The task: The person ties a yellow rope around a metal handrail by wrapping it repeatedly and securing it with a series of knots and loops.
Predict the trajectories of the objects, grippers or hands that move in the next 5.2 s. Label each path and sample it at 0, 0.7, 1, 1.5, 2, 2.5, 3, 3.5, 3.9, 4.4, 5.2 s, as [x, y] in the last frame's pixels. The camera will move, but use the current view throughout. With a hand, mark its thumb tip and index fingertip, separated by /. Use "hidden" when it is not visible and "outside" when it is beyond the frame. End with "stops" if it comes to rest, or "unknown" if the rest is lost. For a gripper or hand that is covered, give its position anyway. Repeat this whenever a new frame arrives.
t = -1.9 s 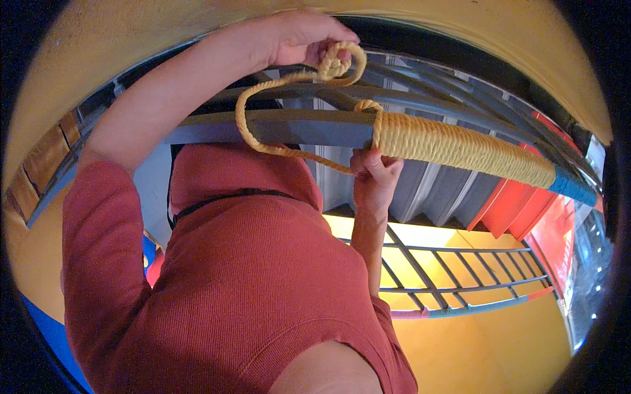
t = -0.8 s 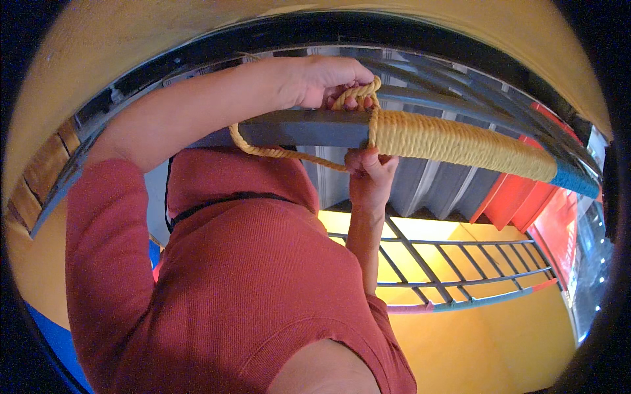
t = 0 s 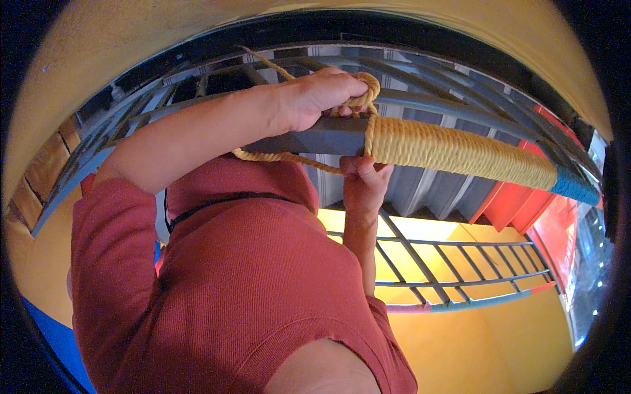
yellow rope: [366, 91] [368, 106] [366, 115] [366, 115] [370, 127] [364, 128] [309, 103] [339, 105] [331, 107] [339, 102] [355, 109]
left hand: [364, 99]/[369, 102] [364, 112]/[363, 106] [350, 107]/[345, 96] [371, 108]/[358, 104] [403, 65]/[386, 60] [356, 61]/[346, 64] [341, 116]/[356, 110] [348, 98]/[350, 83] [318, 96]/[313, 82] [343, 89]/[333, 95] [341, 40]/[355, 52]
right hand: [371, 153]/[371, 143] [369, 154]/[368, 153] [368, 155]/[361, 160] [367, 157]/[359, 156] [365, 151]/[361, 153] [361, 146]/[358, 146] [365, 147]/[360, 150] [362, 155]/[360, 145] [365, 156]/[365, 126] [365, 156]/[359, 147] [367, 153]/[359, 153]

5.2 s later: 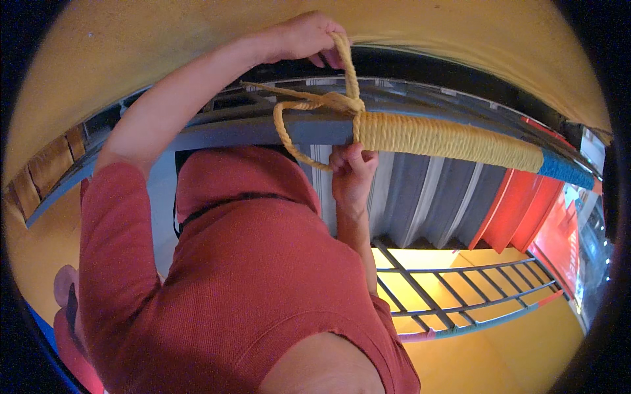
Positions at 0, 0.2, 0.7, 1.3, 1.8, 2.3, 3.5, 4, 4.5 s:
yellow rope: [347, 102] [351, 102] [333, 106] [345, 112] [332, 107] [330, 111] [343, 115] [329, 109] [316, 110]
left hand: [334, 46]/[346, 55] [342, 20]/[358, 32] [133, 68]/[147, 61] [337, 108]/[347, 108] [295, 68]/[294, 67] [285, 106]/[295, 96] [312, 108]/[317, 104] [275, 70]/[281, 68] [185, 61]/[182, 53]
right hand: [360, 141]/[353, 146] [359, 141]/[353, 141] [355, 136]/[353, 141] [359, 137]/[352, 143] [358, 144]/[352, 152] [359, 145]/[355, 148] [363, 142]/[356, 159] stops

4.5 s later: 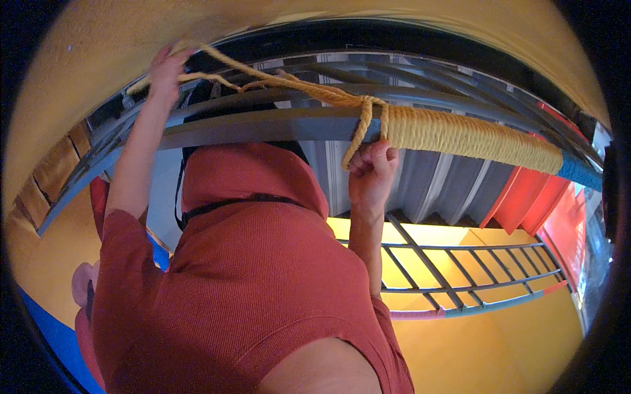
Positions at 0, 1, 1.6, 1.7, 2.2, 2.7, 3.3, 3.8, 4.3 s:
yellow rope: [335, 96] [349, 95] [337, 86] [342, 89] [346, 88] [373, 82] [379, 86] stops
left hand: [186, 47]/[182, 39] [301, 47]/[303, 47] [307, 32]/[314, 38] [340, 65]/[348, 55] [327, 53]/[323, 51] [383, 103]/[362, 102] [378, 101]/[368, 97] [376, 101]/[374, 87] [372, 104]/[373, 94]
right hand: [388, 138]/[376, 148] [388, 139]/[377, 152] [387, 139]/[376, 153] [388, 139]/[376, 152] [386, 139]/[375, 152] [385, 137]/[376, 152] [374, 141]/[370, 155] [365, 129]/[362, 116] [388, 139]/[375, 135]

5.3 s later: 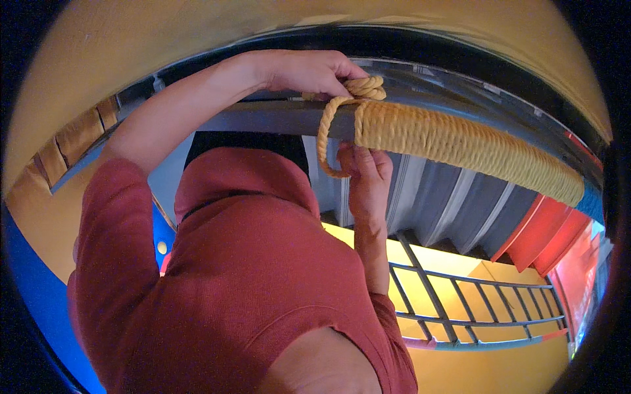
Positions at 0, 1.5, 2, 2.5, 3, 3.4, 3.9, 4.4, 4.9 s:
yellow rope: [363, 90] [345, 115] [342, 47] [316, 20] outside outside [255, 49] [334, 54] [339, 58]
left hand: [353, 108]/[370, 106] [353, 114]/[349, 123] [339, 5]/[343, 7] outside unknown
right hand: [359, 142]/[346, 150] [327, 150]/[315, 156] [354, 152]/[339, 150] [363, 131]/[344, 127] [332, 129]/[319, 125] [326, 26]/[337, 36] [311, 69]/[325, 79] [361, 71]/[368, 76] [345, 54]/[342, 63]

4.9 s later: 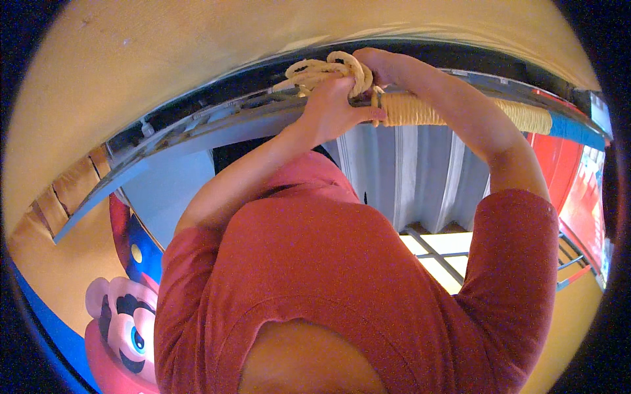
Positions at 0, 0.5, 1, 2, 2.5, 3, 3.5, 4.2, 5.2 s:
yellow rope: [340, 71] [345, 74] [333, 67] [221, 107] [353, 86] [333, 78] [320, 64] [313, 76] [291, 81]
left hand: [384, 119]/[362, 92] [378, 134]/[366, 92] [350, 83]/[335, 74] [200, 93]/[205, 97] [347, 101]/[339, 101] [338, 98]/[340, 84] [316, 87]/[318, 65] [316, 71]/[305, 85] [292, 83]/[288, 95]
right hand: [340, 69]/[338, 76] [324, 73]/[325, 86] [328, 71]/[334, 79] [310, 119]/[310, 121] [293, 128]/[297, 120] [331, 119]/[369, 103] [330, 105]/[351, 89] [332, 92]/[334, 83] [320, 85]/[309, 71]

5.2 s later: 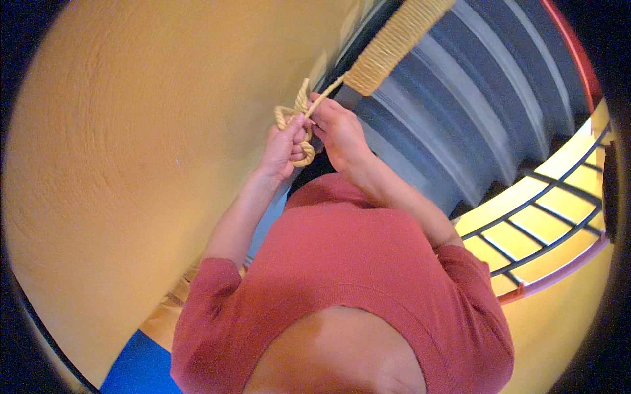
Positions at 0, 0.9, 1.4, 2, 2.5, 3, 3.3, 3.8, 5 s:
yellow rope: [299, 113] [320, 122] [332, 133] [372, 146] [386, 148] [381, 131] [376, 135] [350, 91] [352, 81]
left hand: [300, 114]/[306, 124] [345, 119]/[348, 125] [370, 143]/[370, 141] [389, 140]/[395, 142] [378, 139]/[376, 130] [388, 130]/[378, 125] [379, 119]/[382, 120] [335, 96]/[323, 63] [332, 90]/[316, 61]
right hand: [316, 101]/[307, 97] [358, 93]/[339, 87] [360, 101]/[354, 111] [345, 118]/[349, 136] [368, 99]/[364, 115] [396, 131]/[360, 131] [376, 160]/[359, 155] [337, 101]/[330, 96] [342, 87]/[345, 83]

